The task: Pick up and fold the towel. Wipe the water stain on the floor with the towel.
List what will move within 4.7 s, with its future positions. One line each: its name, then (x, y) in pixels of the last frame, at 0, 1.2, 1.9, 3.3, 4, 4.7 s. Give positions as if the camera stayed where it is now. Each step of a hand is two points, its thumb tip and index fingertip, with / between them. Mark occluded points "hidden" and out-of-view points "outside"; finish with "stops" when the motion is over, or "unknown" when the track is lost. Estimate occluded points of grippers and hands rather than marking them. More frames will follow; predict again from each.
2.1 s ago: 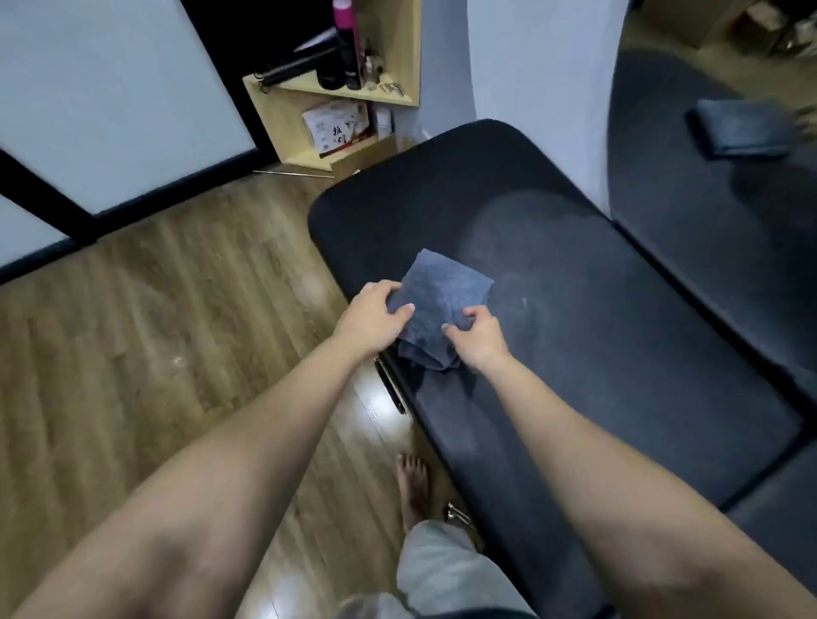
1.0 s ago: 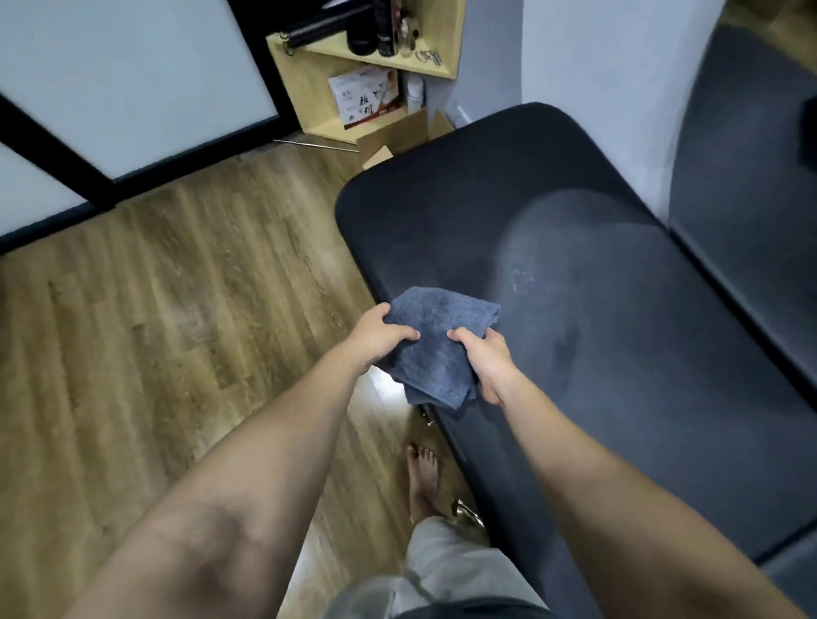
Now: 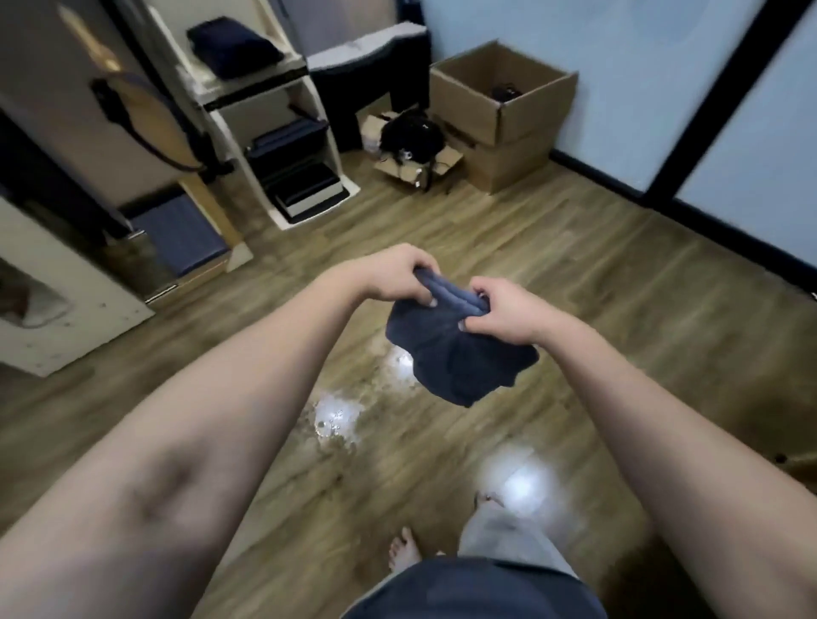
dark blue towel: (457, 345) (32, 525) (66, 474) (174, 477) (278, 481) (290, 502)
left hand: (431, 305)/(434, 288) (22, 450)/outside outside/(15, 455) (150, 447)/(167, 433) (264, 461)/(279, 441) (277, 456)/(285, 419)
right hand: (463, 327)/(482, 314) (37, 430)/(9, 477) (48, 454)/(64, 462) (185, 472)/(182, 473) (253, 501)/(268, 493) (277, 495)/(301, 492)

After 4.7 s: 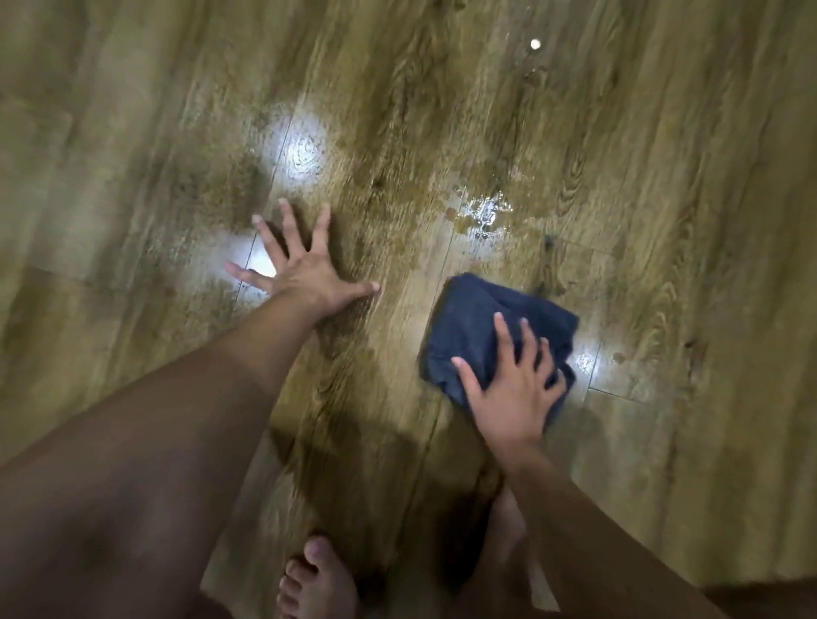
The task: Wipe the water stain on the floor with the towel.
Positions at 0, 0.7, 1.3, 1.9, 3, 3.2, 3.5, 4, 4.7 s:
dark blue towel: (499, 347) (451, 307) (552, 339) (382, 296) (416, 346) (414, 323) (406, 184) (399, 190) (401, 197)
left hand: (385, 291)/(326, 209) (348, 229)/(318, 205) (244, 246)/(209, 230) (232, 241)/(220, 215) (290, 203)/(277, 177) (296, 201)/(277, 179) stops
right hand: (458, 357)/(501, 317) (395, 301)/(449, 268) (514, 328)/(562, 306) (323, 301)/(360, 258) (372, 362)/(398, 314) (370, 331)/(396, 285) (357, 177)/(390, 141) (358, 201)/(380, 163) (357, 194)/(382, 158)

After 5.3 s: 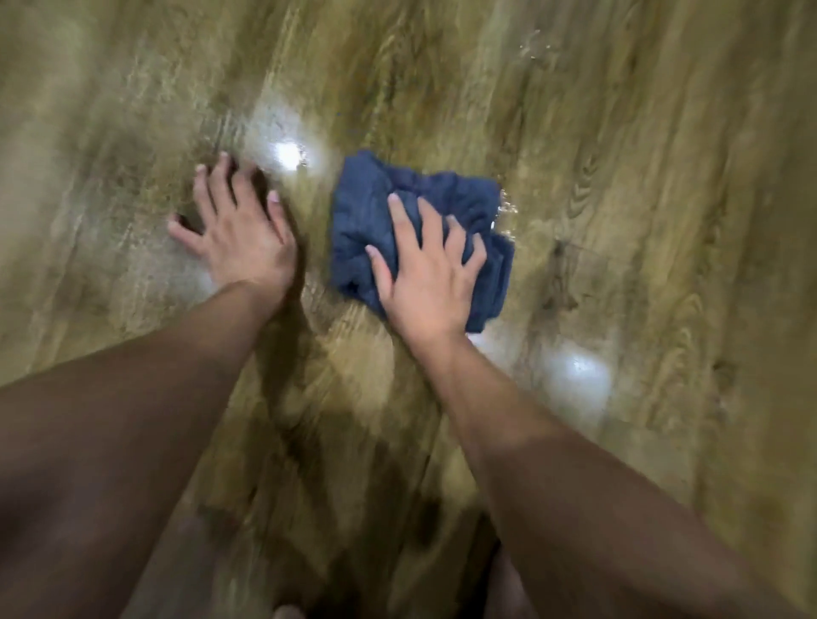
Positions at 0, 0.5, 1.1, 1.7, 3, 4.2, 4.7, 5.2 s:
dark blue towel: (419, 243) (510, 360) (593, 222) (525, 354) (558, 354) (516, 331) (598, 157) (487, 287)
left hand: (268, 196)/(249, 174) (449, 242)/(422, 182) (455, 247)/(430, 181) (476, 269)/(471, 205) (506, 243)/(469, 216) (393, 202)/(373, 185) (392, 208)/(372, 184) (388, 207)/(371, 184)
right hand: (377, 250)/(403, 205) (473, 355)/(506, 321) (564, 197)/(600, 183) (492, 346)/(523, 316) (520, 362)/(544, 322) (481, 330)/(513, 290) (574, 137)/(606, 125) (451, 291)/(478, 258)

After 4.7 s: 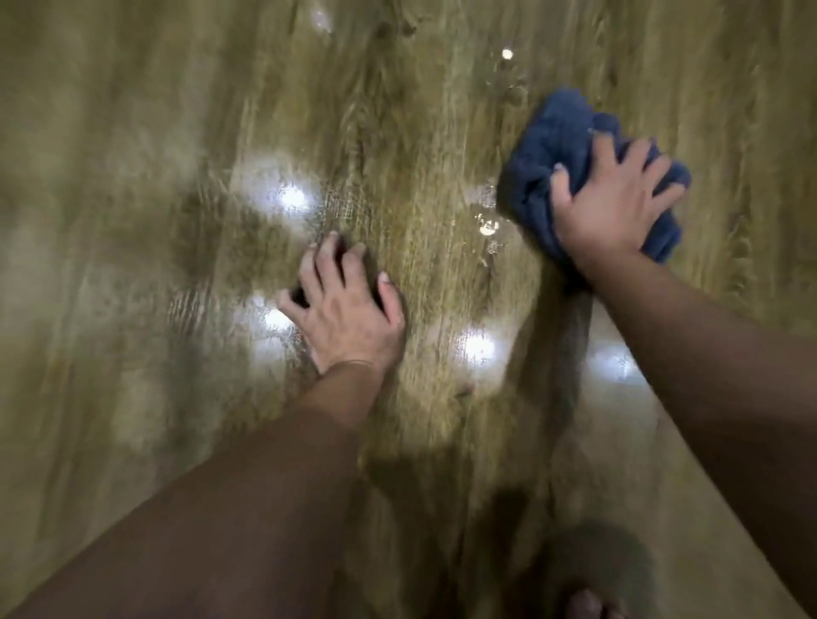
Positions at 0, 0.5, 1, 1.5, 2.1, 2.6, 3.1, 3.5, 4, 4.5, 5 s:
dark blue towel: (592, 185) (493, 348) (519, 261) (503, 283) (476, 281) (442, 209) (372, 292) (347, 207) (335, 396) (248, 149) (298, 324)
left hand: (379, 279)/(355, 256) (375, 278)/(354, 257) (376, 277)/(354, 255) (377, 278)/(354, 260) (263, 224)/(209, 211) (266, 223)/(224, 206) (265, 221)/(233, 183) (218, 293)/(131, 251) (203, 289)/(91, 247) (201, 288)/(87, 244) (203, 286)/(77, 239)
right hand: (561, 170)/(595, 150) (455, 358)/(478, 316) (482, 257)/(509, 221) (463, 286)/(484, 241) (438, 281)/(454, 240) (402, 217)/(421, 177) (329, 300)/(341, 255) (309, 223)/(315, 180) (272, 419)/(302, 365) (174, 144)/(217, 115) (254, 341)/(274, 300)

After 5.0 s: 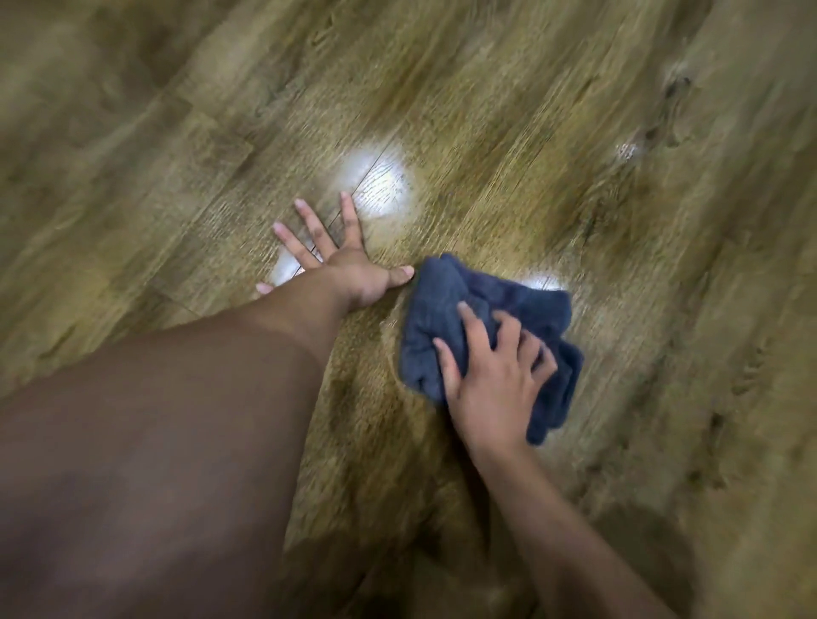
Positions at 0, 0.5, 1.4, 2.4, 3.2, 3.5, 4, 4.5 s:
dark blue towel: (489, 345) (497, 265) (489, 338) (445, 344) (308, 164) (306, 220) (291, 194) (269, 208)
left hand: (420, 273)/(346, 190) (419, 274)/(345, 190) (404, 243)/(346, 190) (233, 223)/(236, 221) (212, 281)/(190, 252) (208, 279)/(185, 249) (209, 288)/(191, 256) (201, 272)/(178, 249)
right hand: (446, 340)/(471, 313) (459, 242)/(486, 227) (445, 338)/(467, 310) (362, 366)/(414, 303) (218, 190)/(272, 130) (234, 272)/(259, 195) (203, 217)/(256, 163) (208, 262)/(218, 176)

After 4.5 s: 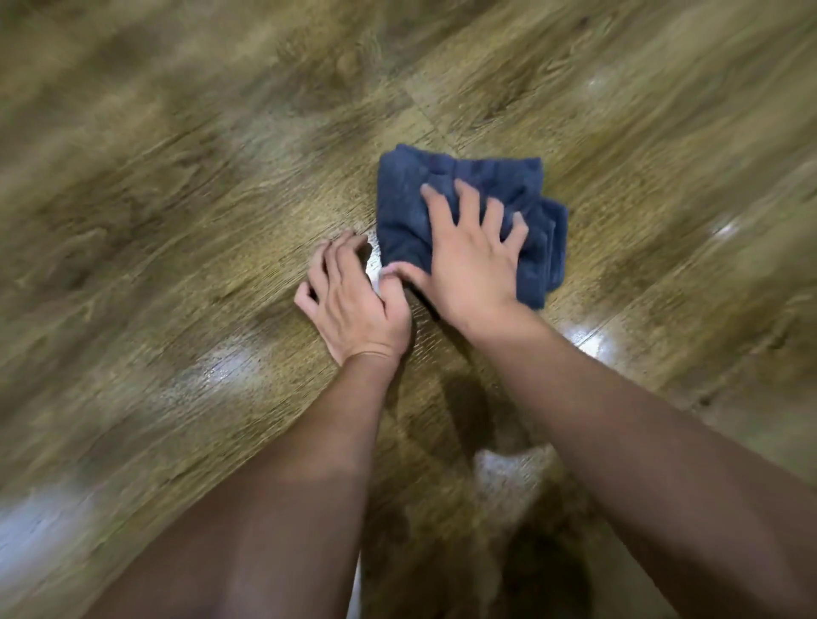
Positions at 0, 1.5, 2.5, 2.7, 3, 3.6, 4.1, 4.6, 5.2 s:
dark blue towel: (468, 226) (443, 213) outside (811, 434) (678, 262) (737, 298) outside (740, 208) (689, 156)
left hand: (386, 269)/(365, 238) (404, 254)/(356, 231) (657, 354)/(632, 258) (651, 350)/(626, 260) (654, 285)/(585, 234) (684, 212)/(676, 181) (636, 246)/(629, 226) (631, 249)/(622, 202) (636, 244)/(606, 204)
right hand: (392, 260)/(431, 182) (373, 242)/(398, 177) (754, 468)/(786, 416) (728, 441)/(765, 392) (611, 269)/(643, 221) (678, 320)/(710, 272) outside (666, 206)/(710, 170) (640, 162)/(670, 121)

